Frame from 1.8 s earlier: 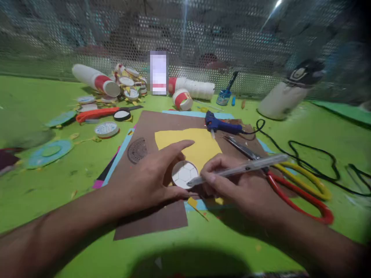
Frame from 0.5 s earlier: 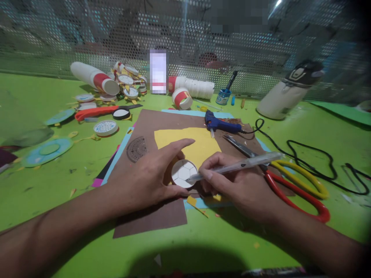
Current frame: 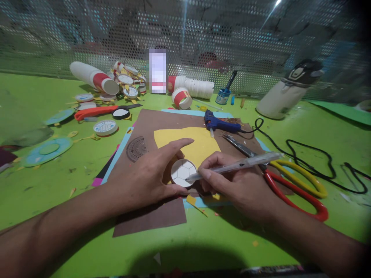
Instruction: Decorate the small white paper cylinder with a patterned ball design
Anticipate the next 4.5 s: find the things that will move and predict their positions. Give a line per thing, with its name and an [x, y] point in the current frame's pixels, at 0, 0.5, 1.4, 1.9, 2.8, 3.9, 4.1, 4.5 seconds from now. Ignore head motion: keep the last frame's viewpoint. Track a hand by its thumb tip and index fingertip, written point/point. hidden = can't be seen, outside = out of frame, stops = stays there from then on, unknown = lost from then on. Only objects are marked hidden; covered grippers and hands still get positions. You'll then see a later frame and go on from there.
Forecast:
clear gray pen: [234, 167] [234, 167] [233, 168] [233, 167] [232, 169] [234, 170] [233, 169] [246, 161]
left hand: [188, 189]/[190, 142] [188, 189]/[191, 143] [189, 189]/[191, 143] [188, 189]/[191, 143] [186, 191]/[193, 145] [189, 189]/[199, 149] stops
right hand: [199, 173]/[203, 179] [200, 172]/[204, 178] [200, 176]/[202, 180] [200, 174]/[203, 178] [200, 178]/[203, 183] [200, 179]/[202, 184] [201, 176]/[205, 182] [212, 152]/[207, 145]

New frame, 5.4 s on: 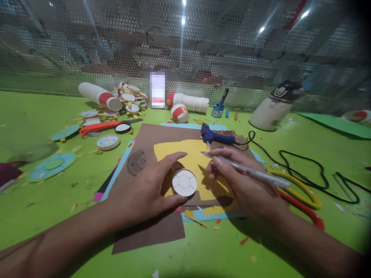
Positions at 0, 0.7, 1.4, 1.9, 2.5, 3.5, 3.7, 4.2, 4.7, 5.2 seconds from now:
clear gray pen: [245, 169] [229, 176] [228, 176] [228, 176] [228, 177] [227, 178] [227, 178] [229, 174] [228, 176] [227, 177]
right hand: [213, 159]/[209, 157] [200, 178]/[202, 183] [199, 180]/[202, 186] [199, 180]/[201, 187] [199, 182]/[201, 188] [200, 186]/[202, 193] [200, 186]/[203, 192] [201, 176]/[204, 185] [199, 180]/[201, 187] [199, 181]/[202, 189]

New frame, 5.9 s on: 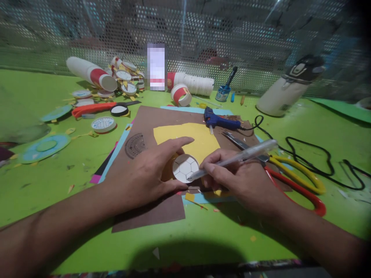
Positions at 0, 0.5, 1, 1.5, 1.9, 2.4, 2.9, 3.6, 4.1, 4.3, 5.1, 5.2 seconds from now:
small white paper cylinder with ball pattern: [185, 168] [186, 169] [186, 168] [186, 169] [186, 168] [192, 172] [190, 163] [196, 172] [189, 163] [186, 164] [185, 168] [185, 168]
clear gray pen: [232, 161] [233, 161] [232, 161] [231, 163] [239, 154] [239, 161] [239, 155] [241, 155] [240, 162] [250, 156] [239, 162] [238, 163]
left hand: [183, 181]/[191, 142] [183, 182]/[191, 141] [182, 181]/[191, 142] [183, 181]/[191, 142] [182, 182]/[190, 142] [185, 185]/[197, 145] [189, 180]/[189, 145] [188, 184]/[200, 154] [187, 175]/[190, 138] [186, 177]/[186, 136] [181, 180]/[192, 141] [181, 181]/[192, 141]
right hand: [201, 166]/[204, 174] [203, 166]/[206, 175] [201, 166]/[204, 174] [202, 169]/[205, 176] [209, 153]/[208, 162] [204, 158]/[199, 150] [202, 157]/[203, 150] [206, 159]/[205, 152] [199, 168]/[202, 158] [215, 145]/[208, 142] [203, 164]/[206, 172] [202, 165]/[205, 173]

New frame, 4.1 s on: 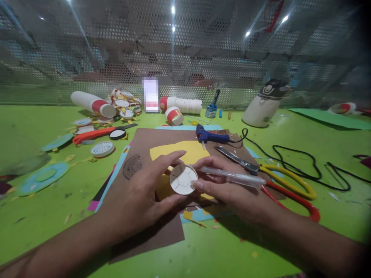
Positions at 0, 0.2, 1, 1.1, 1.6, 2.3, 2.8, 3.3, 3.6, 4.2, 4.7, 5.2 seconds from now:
small white paper cylinder with ball pattern: [184, 180] [181, 181] [181, 186] stops
clear gray pen: [228, 175] [236, 168] [228, 175] stops
left hand: [183, 192]/[182, 156] [182, 194]/[180, 154] [179, 198]/[185, 158] [179, 199]/[185, 158] [182, 199]/[186, 159] [180, 199]/[186, 158] [180, 199]/[186, 160] [180, 199]/[187, 160] [180, 200]/[186, 159] [181, 200]/[188, 160] [181, 199]/[190, 162] [183, 198]/[191, 164]
right hand: [193, 184]/[195, 174] [204, 161]/[200, 158] [196, 180]/[200, 187] [196, 181]/[200, 188] [196, 182]/[200, 188] [195, 182]/[201, 191] [196, 183]/[201, 190] [196, 182]/[199, 189] [196, 182]/[200, 190] [196, 187]/[201, 194] [196, 186]/[201, 193] [196, 183]/[202, 192]

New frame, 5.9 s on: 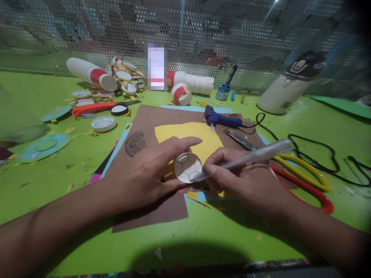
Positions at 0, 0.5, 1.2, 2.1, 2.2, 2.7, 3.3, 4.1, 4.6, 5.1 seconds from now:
clear gray pen: [242, 162] [242, 160] [240, 163] [240, 163] [240, 164] [278, 137] [231, 147] [226, 140] [219, 135] [231, 121]
left hand: [188, 180]/[200, 143] [189, 179]/[201, 143] [187, 180]/[201, 144] [186, 180]/[200, 144] [185, 181]/[200, 146] [184, 179]/[196, 142] [187, 180]/[189, 133] [191, 177]/[190, 137] [190, 172]/[187, 137] [198, 187]/[195, 141]
right hand: [204, 170]/[209, 178] [203, 165]/[208, 174] [204, 170]/[207, 179] [205, 169]/[207, 179] [203, 171]/[204, 179] [237, 124]/[227, 130] [218, 138]/[209, 129] [242, 120]/[237, 113] [217, 139]/[216, 133] [223, 133]/[225, 128]

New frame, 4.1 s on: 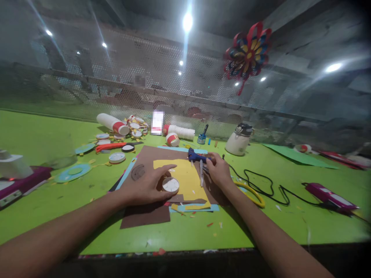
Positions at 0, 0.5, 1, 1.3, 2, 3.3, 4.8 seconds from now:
clear gray pen: [201, 171] [196, 168] [203, 158] [201, 152] [188, 149] [214, 190] [213, 190]
left hand: [175, 192]/[177, 168] [175, 189]/[175, 167] [179, 200]/[180, 171] [181, 198]/[182, 171] [174, 194]/[178, 174] [177, 194]/[179, 172] [173, 191]/[178, 172]
right hand: [209, 158]/[207, 154] [195, 170]/[195, 167] [199, 166]/[200, 163] [201, 162]/[198, 158] [189, 159]/[190, 152] [219, 195]/[206, 194] [216, 160]/[217, 155]

